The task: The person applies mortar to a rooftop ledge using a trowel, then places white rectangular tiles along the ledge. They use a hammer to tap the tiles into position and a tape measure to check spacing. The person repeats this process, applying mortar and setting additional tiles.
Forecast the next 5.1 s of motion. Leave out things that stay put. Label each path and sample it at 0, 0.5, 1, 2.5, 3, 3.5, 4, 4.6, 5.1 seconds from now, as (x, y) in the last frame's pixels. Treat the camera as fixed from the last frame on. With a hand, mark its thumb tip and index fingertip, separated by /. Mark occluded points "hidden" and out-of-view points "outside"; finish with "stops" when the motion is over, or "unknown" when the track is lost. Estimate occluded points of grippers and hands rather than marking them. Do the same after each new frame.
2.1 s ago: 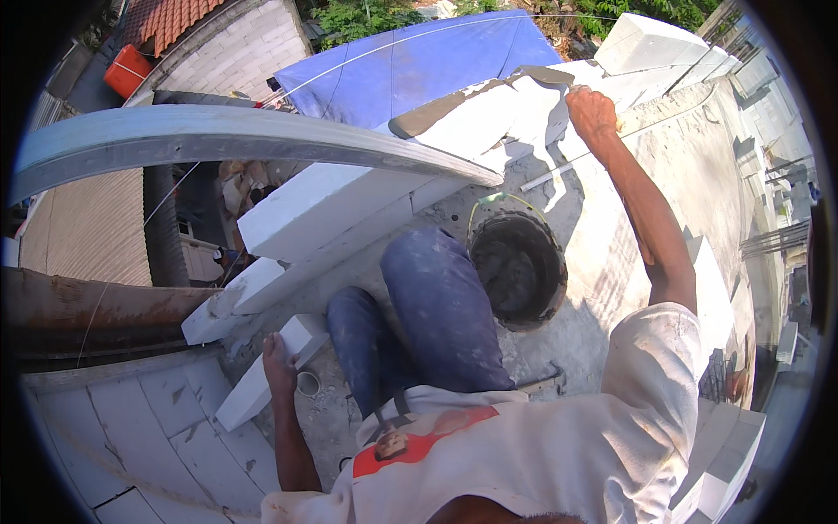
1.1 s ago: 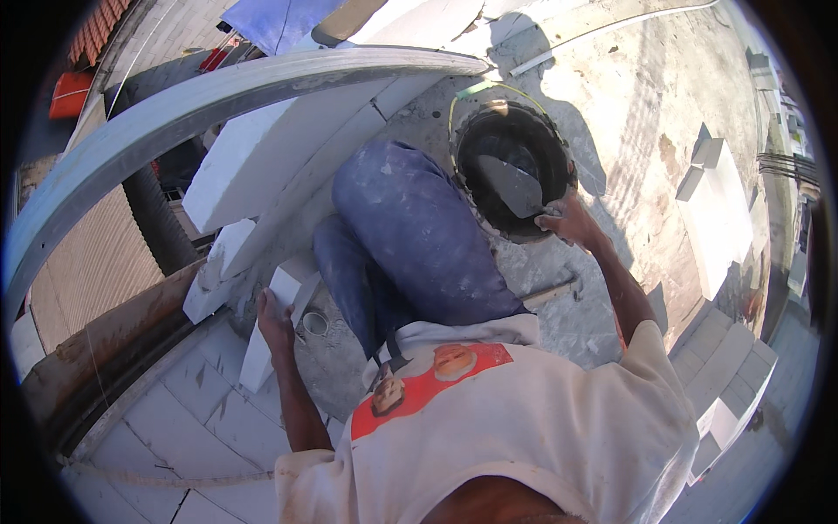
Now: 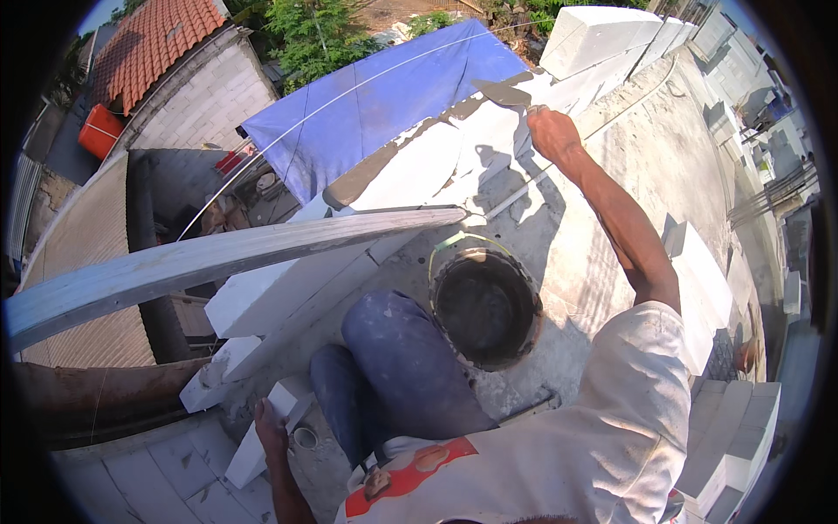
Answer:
steel trowel with wooden handle: (504, 94) (491, 299) (493, 324) (453, 199) (439, 222) (485, 306) (459, 243) (397, 194) (503, 295)
right hand: (538, 127)/(540, 125) (519, 316)/(528, 309) (511, 351)/(524, 356) (480, 238)/(482, 224) (479, 251)/(478, 236) (495, 335)/(502, 332) (493, 285)/(496, 288) (455, 212)/(438, 190) (527, 319)/(536, 310)

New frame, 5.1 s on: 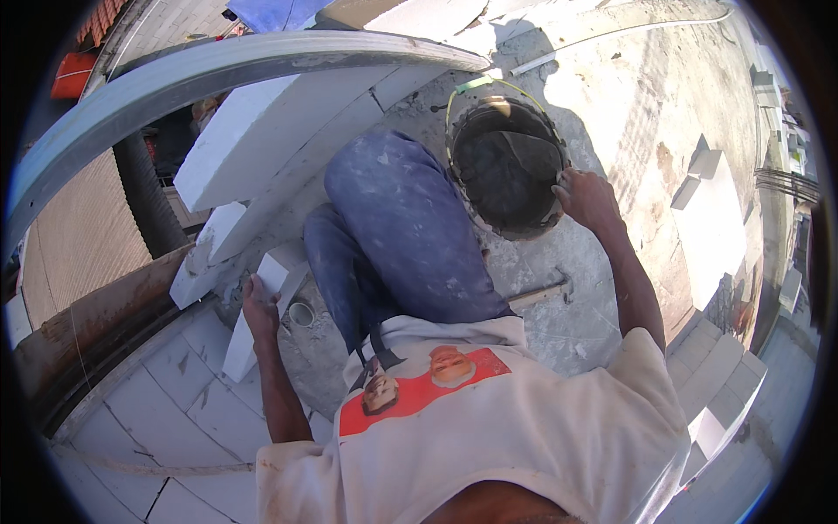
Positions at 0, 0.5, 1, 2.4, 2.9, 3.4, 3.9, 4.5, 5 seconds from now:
steel trowel with wooden handle: (534, 157) (505, 198) (541, 111) outside (555, 188) stops
left hand: (272, 297)/(253, 274) (267, 297)/(251, 274) (268, 292)/(255, 277) (263, 284)/(266, 290) (264, 300)/(250, 287) (269, 295)/(249, 282) (367, 438)/(378, 389) (460, 444)/(442, 424) (475, 417)/(459, 407)
right hand: (558, 189)/(570, 182) (526, 225)/(536, 218) (564, 167)/(579, 157) (698, 5)/(703, 8) (513, 192)/(517, 155) (452, 340)/(507, 255) (439, 460)/(487, 427) (486, 484)/(482, 483) (549, 468)/(544, 466)

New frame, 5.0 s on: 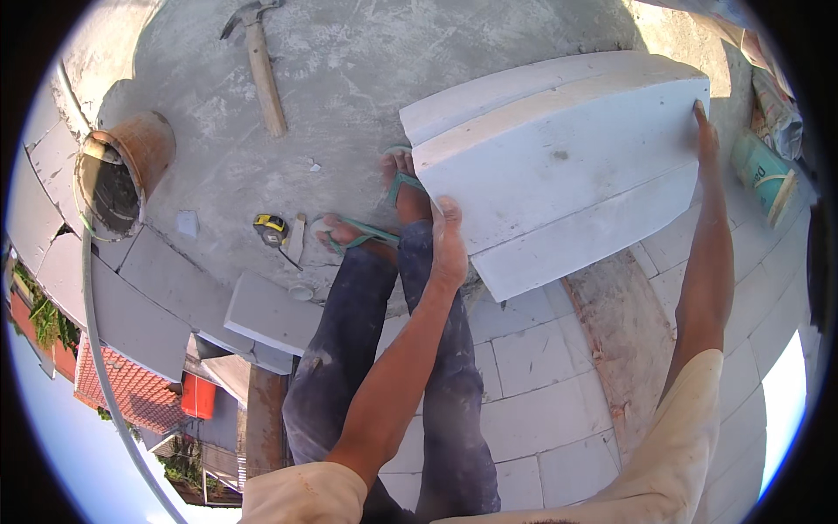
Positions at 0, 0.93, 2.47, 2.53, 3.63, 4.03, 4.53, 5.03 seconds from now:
large white rectangular block: (563, 164) (507, 201) hidden hidden (27, 314) (24, 301) hidden (28, 307)
left hand: (438, 198)/(449, 188) (444, 268)/(370, 209) unknown
right hand: (696, 110)/(692, 110) (623, 208)/(617, 145) unknown

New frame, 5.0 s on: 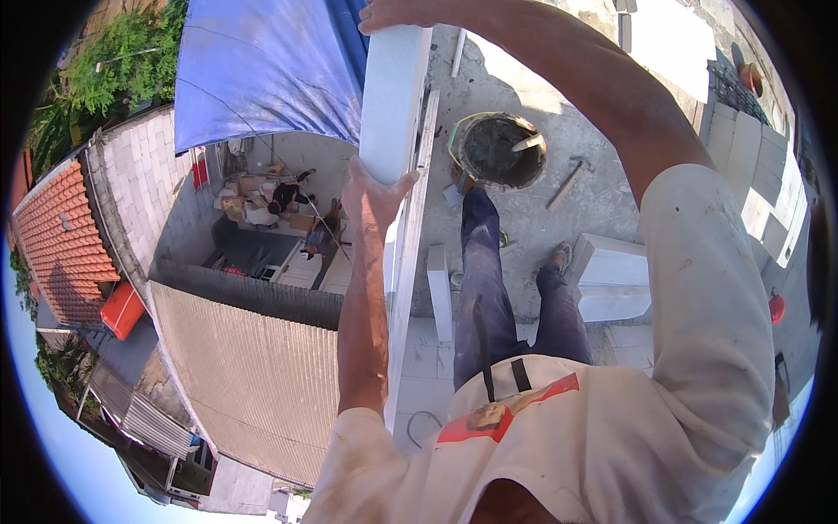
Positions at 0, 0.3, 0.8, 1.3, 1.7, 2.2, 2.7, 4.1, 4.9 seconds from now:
large white rectangular block: (394, 94) (393, 111) (403, 105) (403, 105) (403, 105) (403, 105) (406, 41) (400, 111) (392, 139)
claw hammer with wooden handle: (568, 182) (568, 182) (568, 182) (566, 184) (558, 178) (591, 198) (457, 21) (489, 55) (439, 104)
left hand: (417, 176)/(368, 164) (419, 179)/(362, 160) (492, 265)/(470, 237) (495, 288)/(472, 273) (500, 291)/(476, 278) (465, 187)/(452, 169) (389, 45)/(377, 49) (391, 158)/(378, 143) (381, 183)/(374, 176)
right hand: (382, 30)/(383, 25) (393, 48)/(364, 36) (562, 266)/(573, 270) (547, 198)/(564, 198) (545, 192)/(551, 194) (580, 224)/(583, 221) (479, 61)/(487, 69) (494, 88)/(502, 109) (459, 137)/(477, 125)

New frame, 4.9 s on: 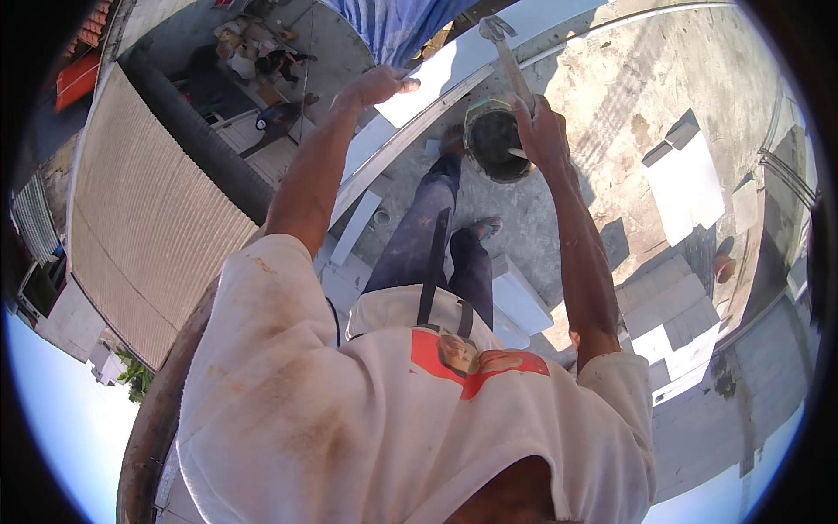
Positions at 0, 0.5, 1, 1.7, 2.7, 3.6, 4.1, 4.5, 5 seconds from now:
large white rectangular block: (452, 65) (465, 57) (438, 71) (429, 78) (473, 54) (396, 264) stops
claw hammer with wooden handle: (513, 72) (498, 3) (432, 42) (424, 48) (540, 61) (523, 240) (531, 237) (522, 206) (522, 206)
yellow and black tape measure: (438, 209) (438, 209) (438, 209) (438, 209) (438, 209) (438, 209) (438, 209) (438, 209) (452, 192)
left hand: (420, 85)/(413, 79) (462, 70)/(447, 71) (477, 59)/(463, 59) (476, 61)/(462, 61) (456, 65)/(441, 56) (451, 170)/(439, 134) (430, 268)/(413, 241) (440, 221)/(424, 203) (455, 195)/(440, 185)
right hand: (514, 99)/(525, 105) (484, 25)/(490, 22) (423, 38)/(421, 34) (421, 46)/(415, 39) (529, 73)/(539, 86) (513, 243)/(512, 248) (526, 250)/(534, 243) (515, 242)/(506, 237) (490, 222)/(490, 195)

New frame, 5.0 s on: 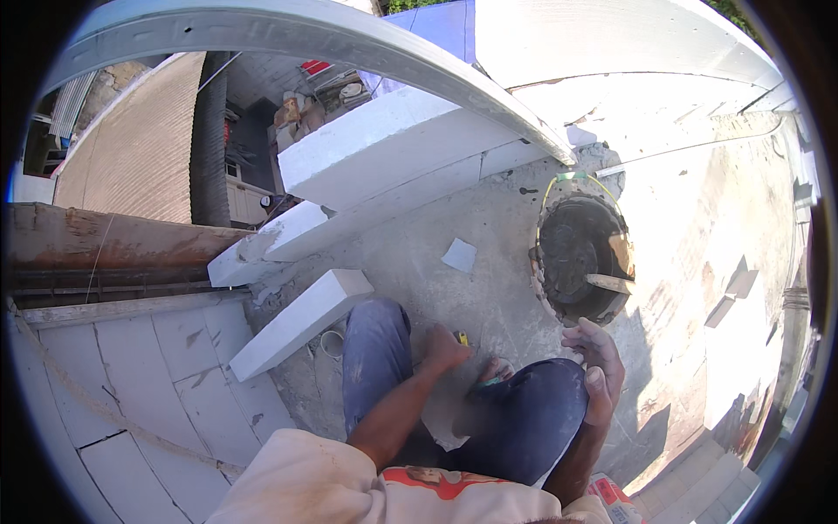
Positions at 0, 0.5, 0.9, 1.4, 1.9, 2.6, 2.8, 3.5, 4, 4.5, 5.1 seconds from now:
yellow and black tape measure: (461, 341) (429, 322) (467, 310) (480, 249) (668, 247) (565, 43) (677, 62) (605, 59) (604, 52) (601, 49) (592, 46)
left hand: (465, 348)/(445, 326) (437, 322)/(446, 291) (408, 290)/(406, 256) (466, 250)/(460, 215) (349, 101)/(366, 97) (279, 78)/(294, 74) (209, 168)/(220, 159) (161, 231)/(170, 226) (160, 236)/(171, 232) stops
right hand: (593, 376)/(585, 325) (429, 356)/(432, 290) (469, 320)/(478, 258) (477, 272)/(477, 190) (659, 263)/(672, 216) (593, 71)/(547, 16) (686, 80)/(661, 35) (640, 69)/(604, 26) (619, 71)/(590, 26) stops

